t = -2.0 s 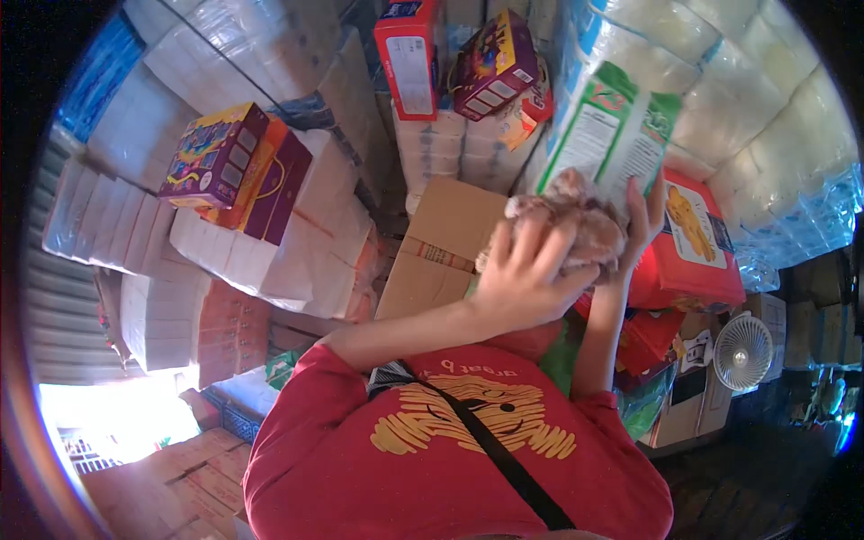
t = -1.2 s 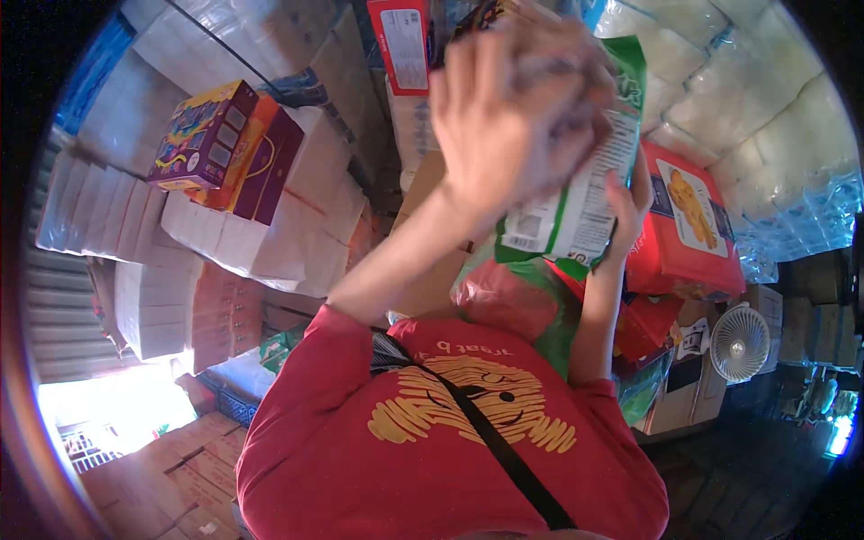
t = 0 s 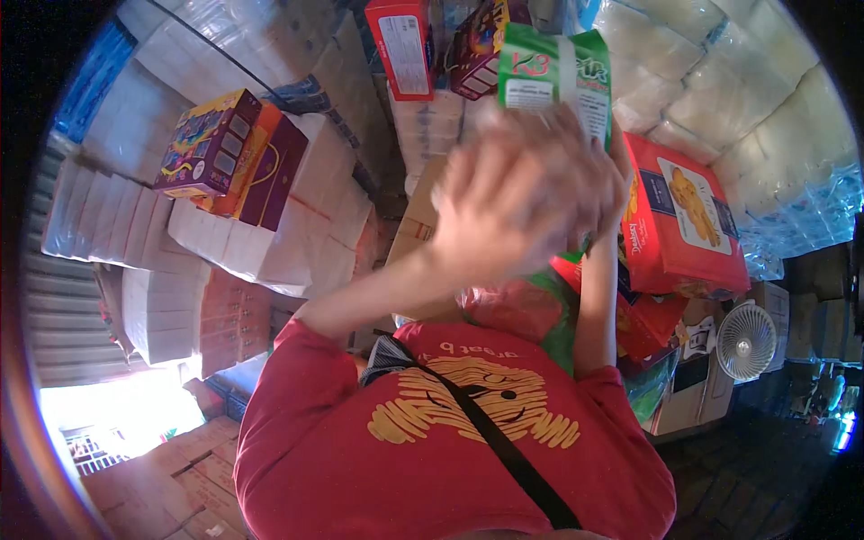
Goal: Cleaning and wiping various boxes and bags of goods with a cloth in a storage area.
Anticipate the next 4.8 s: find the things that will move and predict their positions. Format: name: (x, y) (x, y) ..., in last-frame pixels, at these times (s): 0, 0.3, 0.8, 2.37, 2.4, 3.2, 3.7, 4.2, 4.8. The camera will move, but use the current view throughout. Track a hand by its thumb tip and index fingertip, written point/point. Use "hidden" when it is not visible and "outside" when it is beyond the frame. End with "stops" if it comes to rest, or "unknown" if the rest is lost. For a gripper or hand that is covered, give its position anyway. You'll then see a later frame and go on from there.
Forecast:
green Pia cake packet: (553, 124) (540, 155) (550, 162) (485, 140) (478, 141) (491, 139) (502, 160) (488, 166) (508, 141)
pinkish-brown cloth: (547, 175) (491, 101) (501, 108) (402, 124) (397, 127) (444, 133) (440, 85) (444, 71) (469, 99)
left hand: (560, 202)/(562, 176) (514, 131)/(515, 94) (521, 128)/(522, 94) (411, 122)/(387, 80) (409, 129)/(384, 85) (463, 158)/(450, 126) (469, 113)/(449, 68) (460, 88)/(458, 50) (484, 129)/(486, 93)
right hand: (594, 149)/(600, 107) (575, 157)/(586, 110) (597, 141)/(582, 112) (534, 151)/(501, 134) (534, 150)/(501, 132) (522, 136)/(485, 123) (544, 149)/(498, 133) (520, 145)/(494, 128) (519, 141)/(541, 99)

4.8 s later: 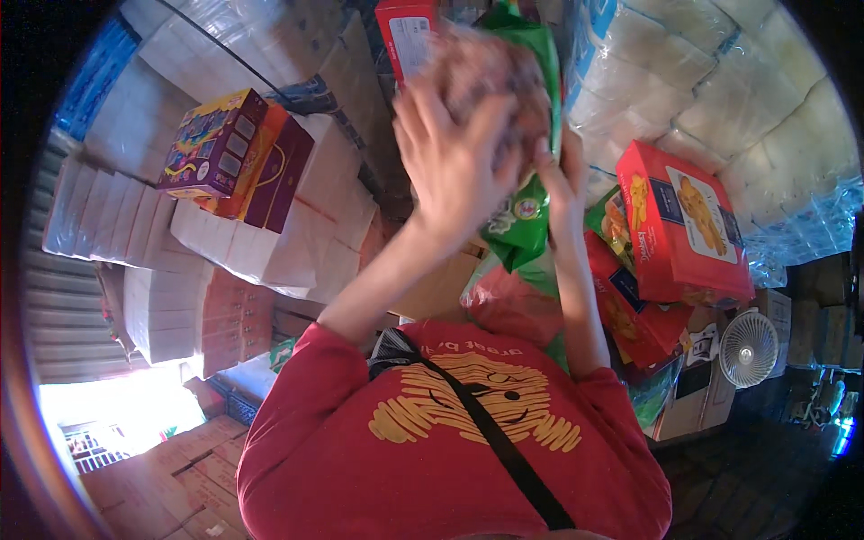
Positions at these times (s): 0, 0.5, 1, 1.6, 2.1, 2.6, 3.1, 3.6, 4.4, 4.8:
green Pia cake packet: (520, 148) (514, 150) (529, 157) (528, 152) (528, 110) (557, 115) (541, 145) (528, 161) (530, 166) (574, 128)
pinkish-brown cloth: (483, 105) (460, 92) (492, 70) (489, 99) (498, 164) (516, 148) (502, 75) (474, 78) (460, 86) (543, 187)
left hand: (498, 136)/(501, 100) (485, 114)/(463, 87) (510, 99)/(507, 60) (510, 124)/(499, 92) (509, 216)/(511, 190) (532, 181)/(528, 151) (528, 113)/(512, 82) (509, 101)/(482, 67) (488, 104)/(459, 64) (545, 225)/(549, 184)
right hand: (531, 149)/(553, 106) (528, 149)/(546, 106) (555, 146)/(547, 114) (544, 142)/(540, 107) (550, 131)/(562, 89) (578, 122)/(581, 96) (567, 137)/(570, 107) (551, 167)/(562, 126) (547, 170)/(551, 125) (595, 132)/(601, 115)

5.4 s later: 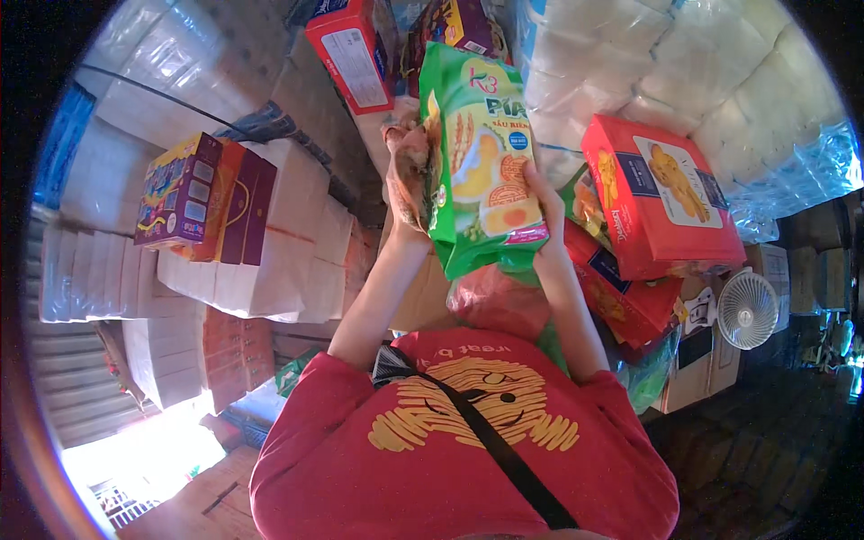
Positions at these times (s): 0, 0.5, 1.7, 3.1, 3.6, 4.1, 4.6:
green Pia cake packet: (481, 159) (492, 152) (487, 159) (526, 119) (534, 114) (550, 116) (559, 103)
pinkish-brown cloth: (409, 169) (363, 100) (433, 53) (502, 197) (491, 183) (454, 143) (498, 183)
left hand: (397, 140)/(422, 121) (369, 69)/(344, 48) (462, 71)/(442, 51) (524, 230)/(533, 211) (508, 216)/(520, 198) (480, 183)/(480, 160) (498, 198)/(496, 177)
right hand: (532, 164)/(515, 135) (527, 175)/(543, 107) (510, 190)/(530, 121) (578, 121)/(583, 89) (561, 126)/(538, 111) (579, 121)/(553, 99) (586, 127)/(576, 105)

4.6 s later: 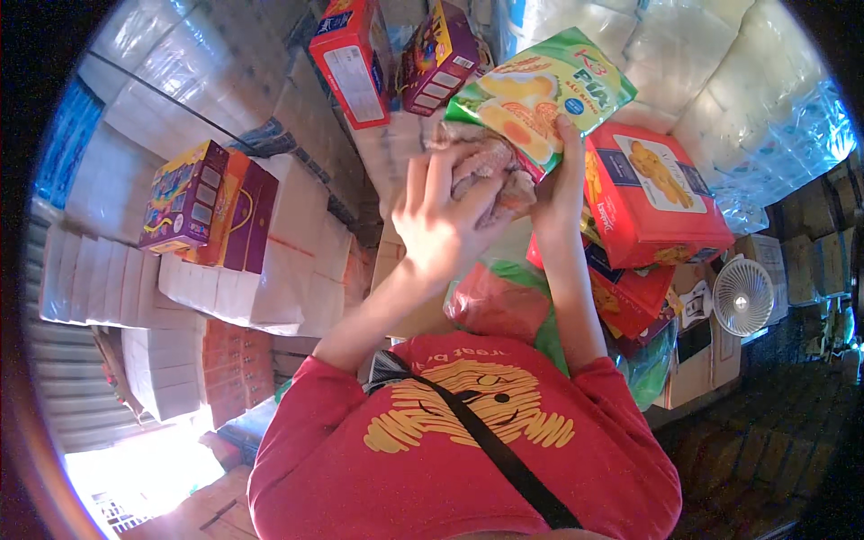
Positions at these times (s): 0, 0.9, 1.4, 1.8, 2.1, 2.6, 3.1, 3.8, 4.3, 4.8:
green Pia cake packet: (540, 104) (519, 104) (517, 122) (492, 171) (503, 177) (510, 181) (506, 195) (507, 206) (513, 175) (539, 135)
pinkish-brown cloth: (486, 175) (496, 143) (515, 142) (435, 97) (437, 97) (458, 105) (423, 122) (410, 106) (410, 80) (519, 158)
left hand: (487, 191)/(483, 169) (500, 171)/(494, 125) (527, 183)/(531, 139) (454, 87)/(434, 67) (455, 93)/(440, 70) (474, 109)/(463, 82) (446, 120)/(444, 79) (443, 117)/(447, 86) (409, 32)/outside (532, 167)/(520, 135)
right hand: (565, 122)/(556, 106) (516, 147)/(561, 109) (528, 176)/(562, 121) (503, 221)/(540, 139) (515, 223)/(553, 141) (517, 223)/(556, 143) (536, 247)/(558, 160) (583, 207)/(533, 183) (550, 195)/(518, 178) (558, 164)/(551, 141)

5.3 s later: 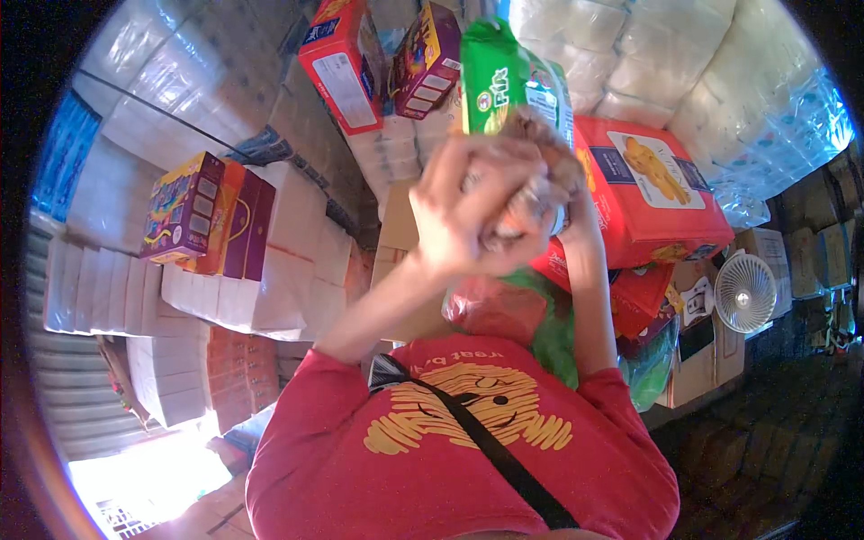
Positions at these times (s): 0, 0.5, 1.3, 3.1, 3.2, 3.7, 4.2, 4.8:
green Pia cake packet: (516, 124) (503, 123) (489, 190) (505, 126) (492, 149) (490, 193) (504, 131) (514, 137)
pinkish-brown cloth: (520, 182) (508, 203) (414, 68) (485, 195) (452, 191) (416, 141) (514, 194) (496, 213)
left hand: (528, 200)/(530, 157) (513, 226)/(517, 175) (443, 76)/(403, 42) (492, 229)/(482, 190) (467, 210)/(443, 180) (428, 139)/(401, 115) (515, 224)/(529, 166) (497, 243)/(506, 207)
right hand: (545, 161)/(536, 131) (535, 142)/(503, 132) (524, 182)/(506, 155) (520, 151)/(522, 119) (507, 172)/(515, 126) (536, 160)/(492, 154) (544, 153)/(532, 113) (520, 170)/(565, 121)

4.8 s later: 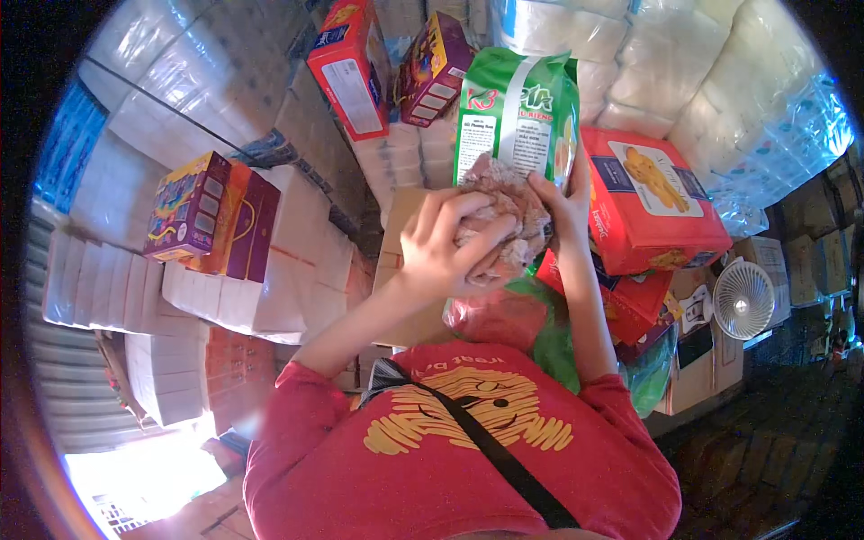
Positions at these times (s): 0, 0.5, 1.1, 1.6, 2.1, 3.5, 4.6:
green Pia cake packet: (517, 146) (525, 121) (550, 114) (575, 124) (566, 119) (474, 183) (527, 152)
pinkish-brown cloth: (499, 219) (522, 188) (512, 217) (467, 235) (447, 229) (366, 201) (424, 103)
left hand: (500, 248)/(509, 212) (523, 223)/(520, 183) (522, 237)/(509, 198) (476, 199)/(484, 183) (448, 185)/(451, 175) (371, 145)/(361, 151) (423, 74)/(398, 51)
right hand: (522, 178)/(567, 131) (546, 142)/(567, 103) (599, 124)/(579, 104) (630, 151)/(608, 123) (542, 183)/(628, 146) (597, 165)/(572, 190) (641, 161)/(606, 169)

